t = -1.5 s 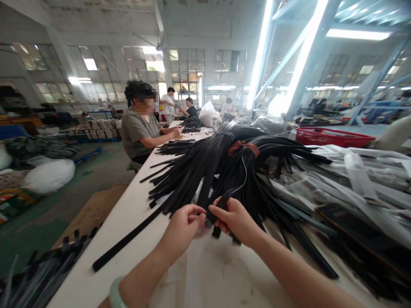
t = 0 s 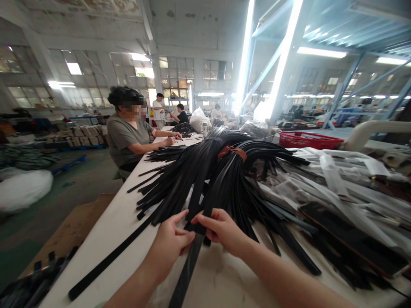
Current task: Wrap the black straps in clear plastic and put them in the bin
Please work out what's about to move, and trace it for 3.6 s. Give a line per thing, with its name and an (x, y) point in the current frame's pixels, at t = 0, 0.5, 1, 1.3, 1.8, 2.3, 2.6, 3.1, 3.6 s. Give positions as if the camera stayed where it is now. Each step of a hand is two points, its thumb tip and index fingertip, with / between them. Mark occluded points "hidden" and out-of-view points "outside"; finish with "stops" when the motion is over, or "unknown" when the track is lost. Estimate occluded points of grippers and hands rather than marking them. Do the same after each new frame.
long black strap: (200, 229) (203, 231) (211, 234) (208, 237) (208, 242) (201, 243) (193, 251) (189, 268) (185, 272)
clear plastic sleeve: (187, 270) (179, 283) (199, 286) (189, 290) (190, 294) (180, 293) (176, 291) outside (173, 305)
left hand: (201, 233)/(189, 212) (201, 232)/(190, 211) (205, 227)/(207, 232) (207, 237)/(213, 257) (202, 235)/(215, 256) (198, 230)/(212, 250) (196, 227)/(210, 244) (196, 227)/(210, 245) (194, 224)/(205, 246)
right hand: (202, 209)/(200, 218) (214, 198)/(210, 205) (219, 192)/(216, 200) (218, 192)/(215, 200) (214, 198)/(210, 205) (210, 202)/(208, 210) (199, 220)/(200, 230) (203, 222)/(215, 230) (194, 229)/(205, 236)

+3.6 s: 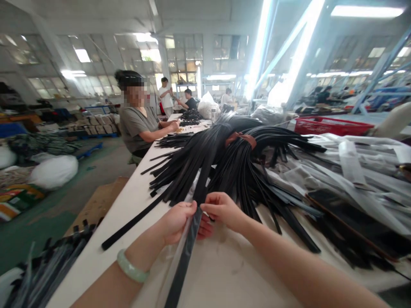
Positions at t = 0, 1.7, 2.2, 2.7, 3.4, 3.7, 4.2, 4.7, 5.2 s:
clear plastic sleeve: hidden (170, 249) (159, 253) (142, 258) (190, 225) (191, 233) (190, 237) (190, 239) (189, 243)
long black strap: hidden hidden hidden hidden hidden hidden (222, 184) (227, 175) (219, 179)
left hand: (199, 200)/(209, 218) (164, 237)/(176, 240) unknown
right hand: (199, 204)/(209, 210) (203, 214)/(194, 208) (201, 223)/(190, 213) (194, 233)/(184, 221) (193, 208)/(200, 213) (196, 205)/(206, 214) (212, 192)/(225, 198) (218, 179)/(216, 181) (203, 199)/(208, 199)

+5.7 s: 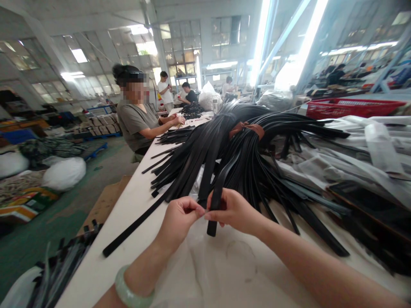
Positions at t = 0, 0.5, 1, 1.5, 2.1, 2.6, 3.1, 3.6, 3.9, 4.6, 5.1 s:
clear plastic sleeve: (194, 253) (199, 255) (199, 254) (201, 263) (191, 264) (186, 271) (197, 276) (188, 303) outside (195, 297) (199, 293)
long black strap: (221, 181) (235, 171) (235, 172) (224, 178) (221, 184) (223, 184) (227, 192) (219, 204) (216, 241) (208, 238) (212, 239)
left hand: (207, 210)/(202, 216) (210, 216)/(206, 214) (209, 213)/(206, 211) (218, 218)/(220, 218) (214, 213)/(215, 218) (213, 215)/(217, 235) (218, 220)/(223, 242) (212, 248)/(213, 263) (192, 292)/outside (210, 220)/(221, 238) (215, 223)/(224, 242)
right hand: (204, 217)/(211, 208) (216, 190)/(218, 190) (214, 190)/(219, 191) (205, 203)/(210, 202) (210, 192)/(206, 202) (217, 186)/(211, 194) (227, 174)/(222, 183) (219, 185)/(216, 191) (208, 284)/(206, 280) (216, 202)/(216, 212) (224, 185)/(214, 195)

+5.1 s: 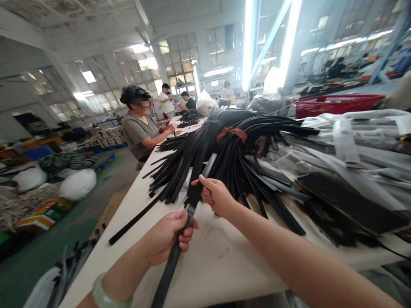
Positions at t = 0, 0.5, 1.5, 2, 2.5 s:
clear plastic sleeve: (173, 258) (165, 275) outside hidden hidden
long black strap: (186, 222) (181, 237) outside hidden hidden
left hand: (191, 212)/(196, 225) (188, 218)/(192, 233) outside (101, 232)/(103, 218) (169, 219)/(169, 217)
right hand: (196, 181)/(192, 190) (200, 177)/(205, 189) unknown

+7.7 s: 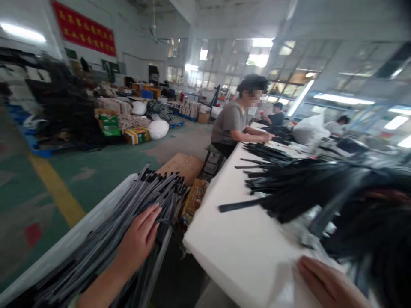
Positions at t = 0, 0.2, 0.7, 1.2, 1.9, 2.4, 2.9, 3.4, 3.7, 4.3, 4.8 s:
clear plastic sleeve: hidden (318, 279) (373, 247) (331, 212) (357, 265) (342, 254) (336, 255) (318, 252) (312, 254) (304, 246) (307, 249)
long black strap: hidden hidden hidden hidden (402, 210) (402, 210) (402, 210) (402, 210) (370, 205) (380, 202) outside
left hand: (156, 228)/(161, 212) (220, 238)/(238, 222) (402, 304)/outside (340, 220)/(321, 222) (356, 233)/(339, 225) (356, 242)/(331, 233) (349, 234)/(331, 231) (336, 227)/(311, 210) (335, 229)/(312, 212) (324, 224)/(310, 209) (327, 231)/(314, 213)

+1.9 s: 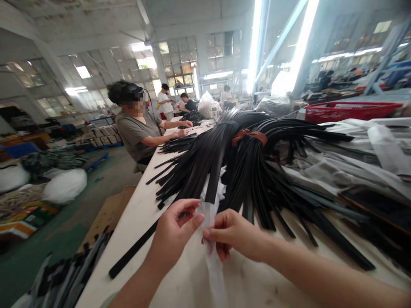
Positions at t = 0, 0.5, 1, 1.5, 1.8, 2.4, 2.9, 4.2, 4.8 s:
clear plastic sleeve: (213, 252) (207, 245) (205, 250) (192, 262) (187, 273) (187, 261) (190, 261) (197, 271) (210, 263)
long black strap: (215, 171) (215, 171) (215, 171) (215, 171) (213, 173) (216, 166) (235, 165) (231, 173) (217, 197)
left hand: (204, 216)/(201, 211) (209, 223)/(197, 227) (206, 217)/(197, 224) (200, 215)/(186, 208) (201, 217)/(186, 212) (198, 215)/(188, 206) (203, 219)/(194, 206) (210, 226)/(203, 211) (220, 230)/(205, 212)
right hand: (201, 233)/(207, 245) (195, 238)/(204, 239) (209, 228)/(208, 234) (206, 212)/(215, 222) (211, 192)/(217, 200) (215, 203)/(218, 206) (231, 206)/(230, 210) (210, 222)/(212, 220) (209, 214)/(225, 229)

